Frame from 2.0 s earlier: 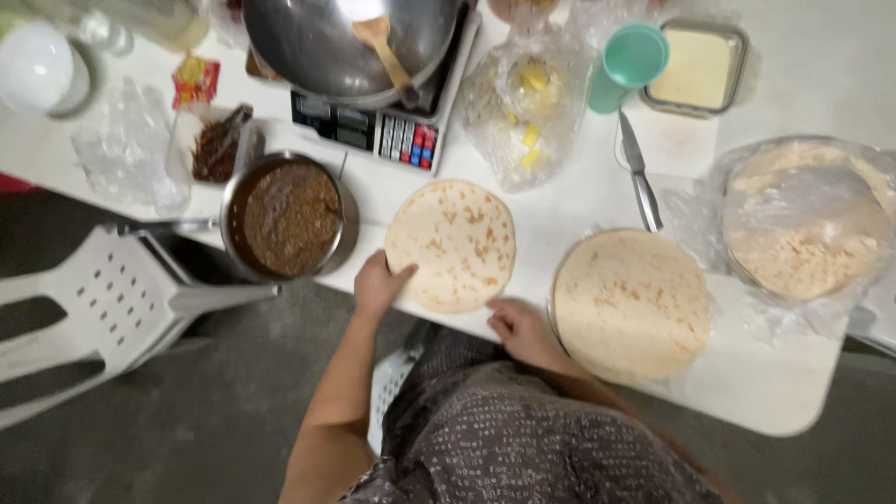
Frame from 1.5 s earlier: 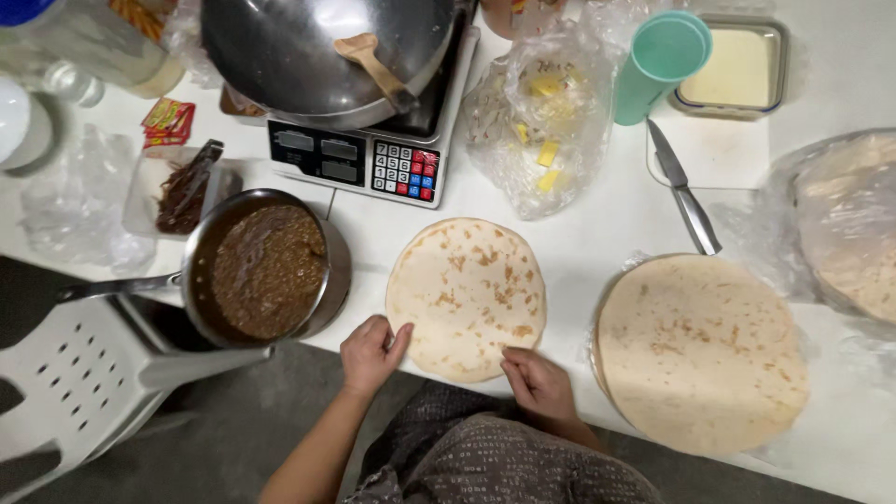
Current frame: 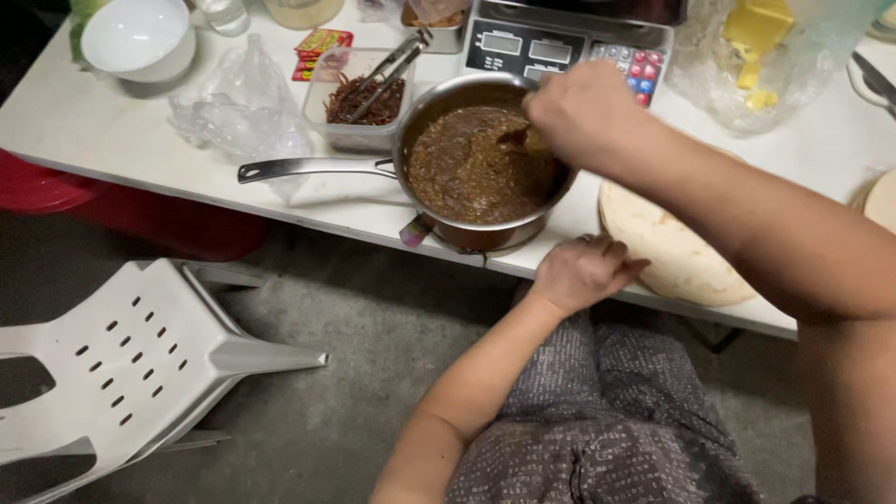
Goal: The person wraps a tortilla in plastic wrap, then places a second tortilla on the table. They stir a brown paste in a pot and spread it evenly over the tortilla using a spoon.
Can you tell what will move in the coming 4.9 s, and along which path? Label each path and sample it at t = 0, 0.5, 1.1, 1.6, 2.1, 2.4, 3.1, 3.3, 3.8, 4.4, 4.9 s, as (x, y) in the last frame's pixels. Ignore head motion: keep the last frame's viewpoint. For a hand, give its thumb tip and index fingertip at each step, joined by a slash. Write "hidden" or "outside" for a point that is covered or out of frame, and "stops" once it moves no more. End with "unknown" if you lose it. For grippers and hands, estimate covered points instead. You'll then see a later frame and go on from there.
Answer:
metal spoon: (521, 136) (514, 147) hidden hidden hidden hidden (466, 188) (468, 183) (472, 171) hidden hidden
left hand: (642, 264)/(613, 264) (634, 259)/(611, 265) (394, 176)/(369, 138) (386, 170)/(368, 138) stops
right hand: (551, 115)/(553, 109) (540, 133)/(531, 129) (541, 105)/(548, 100) (500, 154)/(489, 154) (458, 101)/(469, 107) (476, 181)/(473, 177) (488, 147)/(469, 148) (550, 150)/(517, 169) (495, 150)/(496, 157) (591, 128)/(599, 129) (498, 95)/(497, 99)

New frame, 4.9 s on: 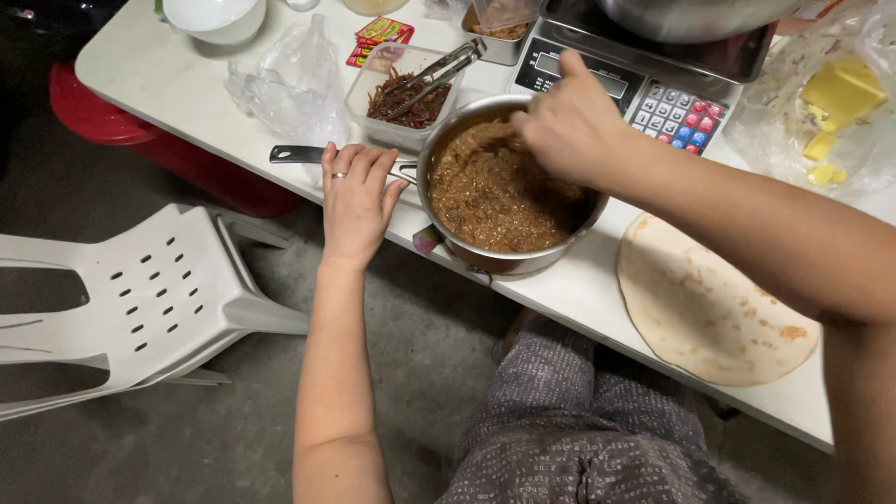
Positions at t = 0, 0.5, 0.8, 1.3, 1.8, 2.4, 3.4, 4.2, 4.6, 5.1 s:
flour tortilla with brown spots: (718, 294) (718, 294) (718, 294) (718, 294) (718, 294) (718, 294) (722, 294) (669, 283) (677, 267) (677, 267)
metal spoon: hidden (515, 202) (525, 199) (543, 193) (557, 126) (574, 198) (591, 185) (590, 179) (712, 215) (724, 265)
left hand: (406, 185)/(393, 151) (407, 184)/(394, 150) (405, 183)/(393, 151) (402, 186)/(394, 153) (539, 266)/(423, 194) (549, 263)/(424, 195) (658, 369)/(679, 332) (588, 328)/(594, 303) (609, 330)/(610, 300) (617, 325)/(613, 297)
right hand: (532, 128)/(532, 131) (546, 196)/(535, 198) (567, 120)/(560, 114) (588, 180)/(581, 190) (602, 127)/(594, 119) (609, 182)/(611, 193) (624, 179)/(626, 185) (623, 175)/(622, 183) (769, 243)/(764, 240) (770, 301)/(776, 298)

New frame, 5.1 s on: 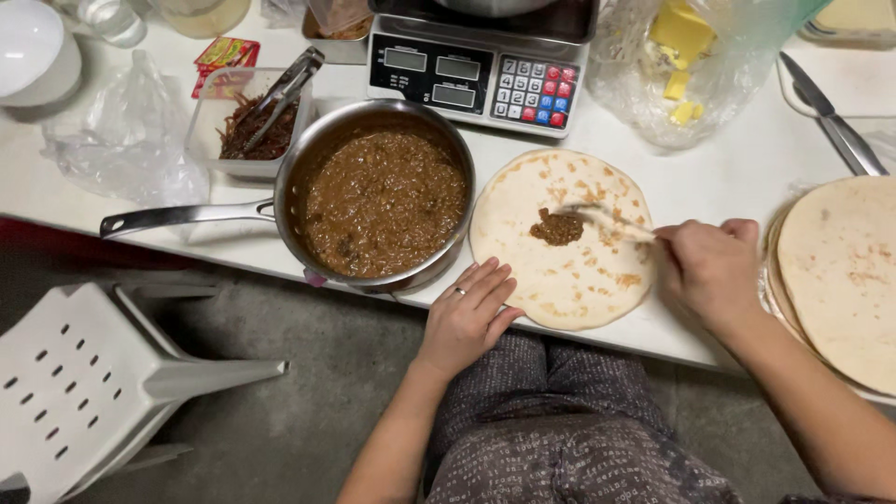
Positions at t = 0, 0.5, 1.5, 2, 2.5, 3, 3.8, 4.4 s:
metal spoon: (610, 221) (529, 151) (462, 174) (462, 166) (601, 186) (599, 231) (615, 230) (602, 237)
right hand: (657, 246)/(661, 243) (604, 161)/(606, 153) (493, 150)/(499, 156) (500, 140)/(501, 150) (657, 186)/(648, 186) (656, 248)/(653, 243) (684, 248)/(665, 241) (661, 262)/(647, 249)

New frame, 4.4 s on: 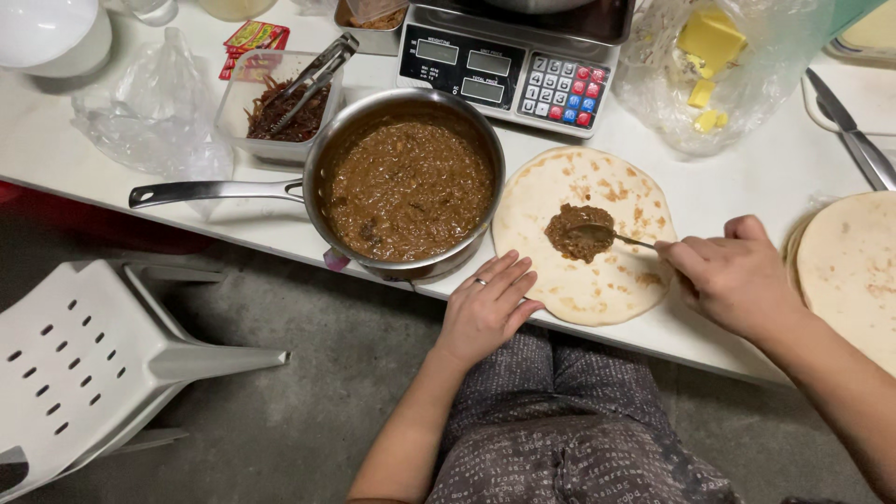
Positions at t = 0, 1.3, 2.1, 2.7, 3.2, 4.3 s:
metal spoon: (622, 238) (644, 230) (468, 131) (488, 177) (485, 161) (503, 141)
right hand: (680, 265)/(667, 251) (703, 254)/(702, 255) (504, 117)/(508, 112) (516, 147)/(518, 147) (524, 146)/(523, 144) (554, 129)/(552, 124)

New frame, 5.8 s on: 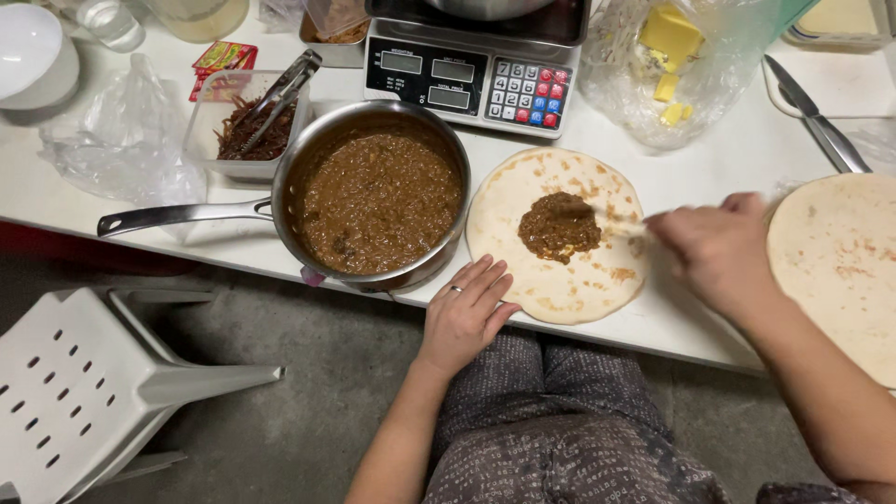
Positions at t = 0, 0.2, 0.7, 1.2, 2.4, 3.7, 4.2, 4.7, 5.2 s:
metal spoon: (605, 214) (621, 217) (617, 231) (451, 132) (454, 174) (593, 214) (604, 209) (577, 181) (595, 164)
right hand: (665, 229)/(661, 234) (672, 232)/(671, 247) (678, 244)/(672, 244) (503, 121)/(509, 124) (491, 159)/(494, 156) (640, 225)/(644, 222) (650, 231)/(648, 228) (634, 195)/(635, 195) (657, 183)/(661, 192)

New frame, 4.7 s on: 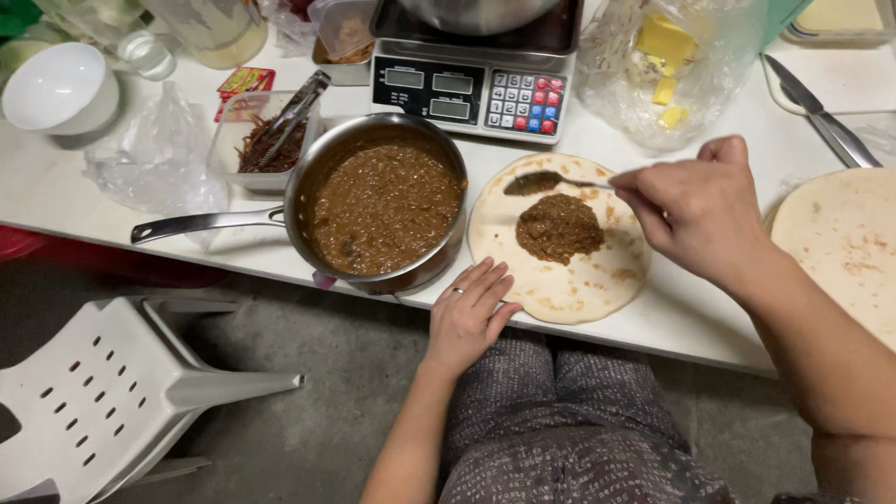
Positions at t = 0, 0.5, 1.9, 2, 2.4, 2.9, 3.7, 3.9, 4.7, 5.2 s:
metal spoon: (568, 182) (586, 165) (506, 155) (507, 166) (598, 224) (610, 233) (597, 262) (597, 242) (604, 242) (593, 230)
left hand: (521, 306)/(509, 281) (520, 304)/(510, 278) (521, 303)/(505, 287) (520, 304)/(505, 287) (519, 302)/(505, 288) (527, 306)/(514, 295) (532, 322)/(516, 295) stops
right hand: (624, 194)/(626, 193) (647, 182)/(651, 190) (561, 168)/(558, 170) (570, 173)/(563, 176) (659, 225)/(656, 227) (651, 247)/(654, 241) (627, 265)/(628, 259) (633, 250)/(639, 248) (640, 237)/(634, 235) (632, 227)/(627, 227)

